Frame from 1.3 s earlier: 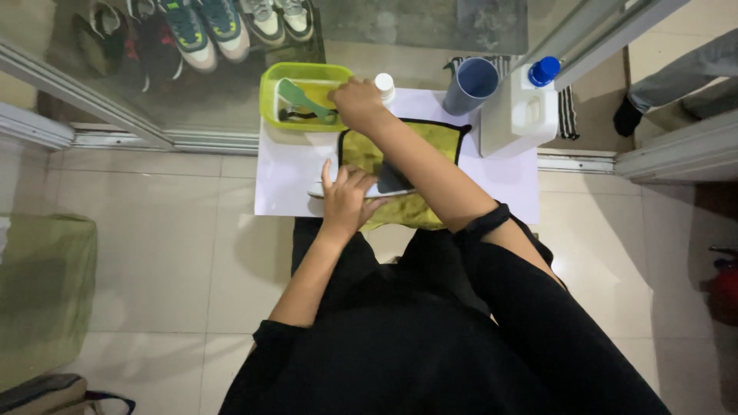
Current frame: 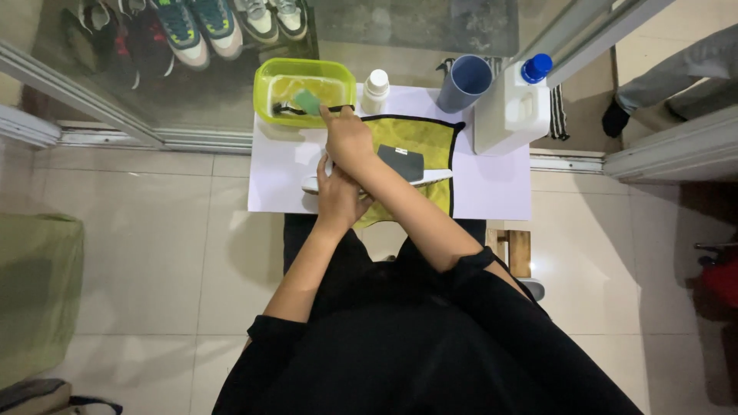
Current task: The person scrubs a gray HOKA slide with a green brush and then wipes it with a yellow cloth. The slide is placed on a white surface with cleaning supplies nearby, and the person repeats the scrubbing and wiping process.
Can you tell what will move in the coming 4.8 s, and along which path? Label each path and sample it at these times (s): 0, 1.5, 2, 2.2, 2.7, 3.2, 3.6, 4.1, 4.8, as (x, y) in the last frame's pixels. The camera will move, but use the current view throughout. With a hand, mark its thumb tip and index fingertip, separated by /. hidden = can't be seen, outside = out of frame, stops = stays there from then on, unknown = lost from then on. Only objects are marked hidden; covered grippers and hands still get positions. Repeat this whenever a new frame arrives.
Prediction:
green scrub brush: (316, 110) (333, 107) (485, 172) (479, 187) (484, 188) (455, 207) (471, 192) (455, 203) (471, 195)
gray HOKA slide with white sole: (381, 173) (385, 176) (393, 173) (393, 161) (398, 178) (399, 178) (399, 177) (397, 179) (395, 182)
left hand: (374, 194)/(366, 182) (380, 196)/(372, 176) (397, 198)/(393, 148) (425, 193)/(424, 155) (439, 190)/(441, 170) (441, 188)/(439, 176) (442, 186)/(440, 175) (439, 191)/(442, 175) (438, 193)/(439, 179)
right hand: (337, 137)/(325, 112) (353, 140)/(340, 116) (492, 191)/(490, 173) (480, 206)/(487, 187) (481, 215)/(487, 190) (459, 232)/(458, 211) (474, 219)/(475, 198) (460, 232)/(458, 207) (470, 223)/(471, 199)

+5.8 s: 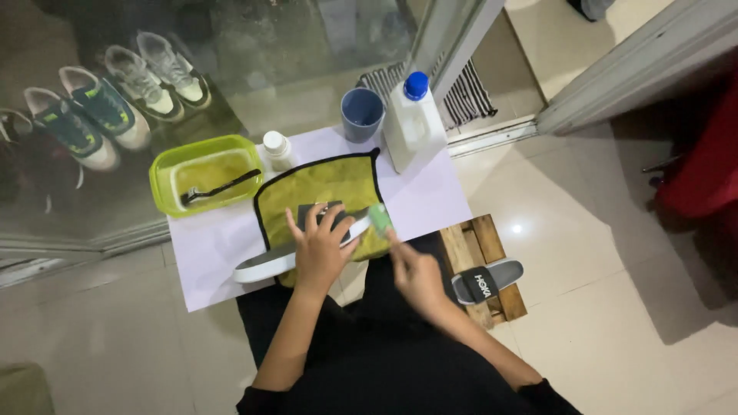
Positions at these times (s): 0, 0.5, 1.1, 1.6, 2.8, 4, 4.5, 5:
green scrub brush: (384, 226) (384, 220) (386, 217) (384, 220) (384, 214) (379, 223) (370, 238) (379, 222)
right hand: (394, 256)/(387, 241) (393, 255)/(385, 230) (396, 245)/(389, 223) (395, 247)/(389, 231) (393, 231)/(386, 214) (389, 250)/(382, 226) (382, 265)/(371, 243) (387, 252)/(379, 229)

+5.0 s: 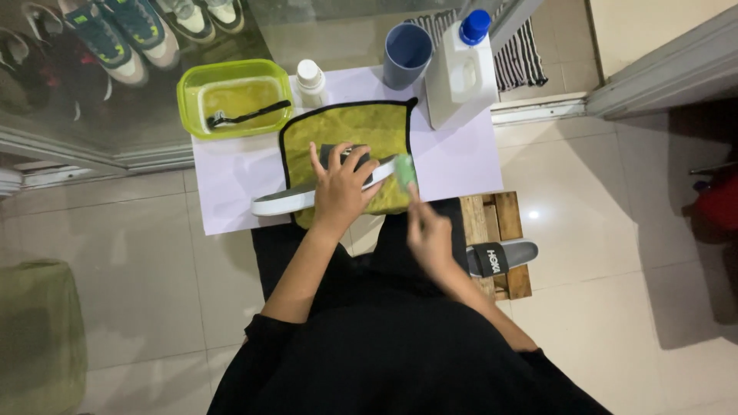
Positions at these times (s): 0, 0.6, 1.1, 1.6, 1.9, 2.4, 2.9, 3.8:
green scrub brush: (408, 179) (405, 182) (416, 174) (393, 194) (409, 180) (414, 174) (391, 193) (399, 181)
right hand: (411, 211)/(407, 186) (413, 217)/(407, 194) (422, 203)/(416, 180) (408, 229)/(397, 206) (417, 208)/(412, 184) (418, 196)/(417, 175) (403, 226)/(397, 202) (411, 217)/(403, 192)

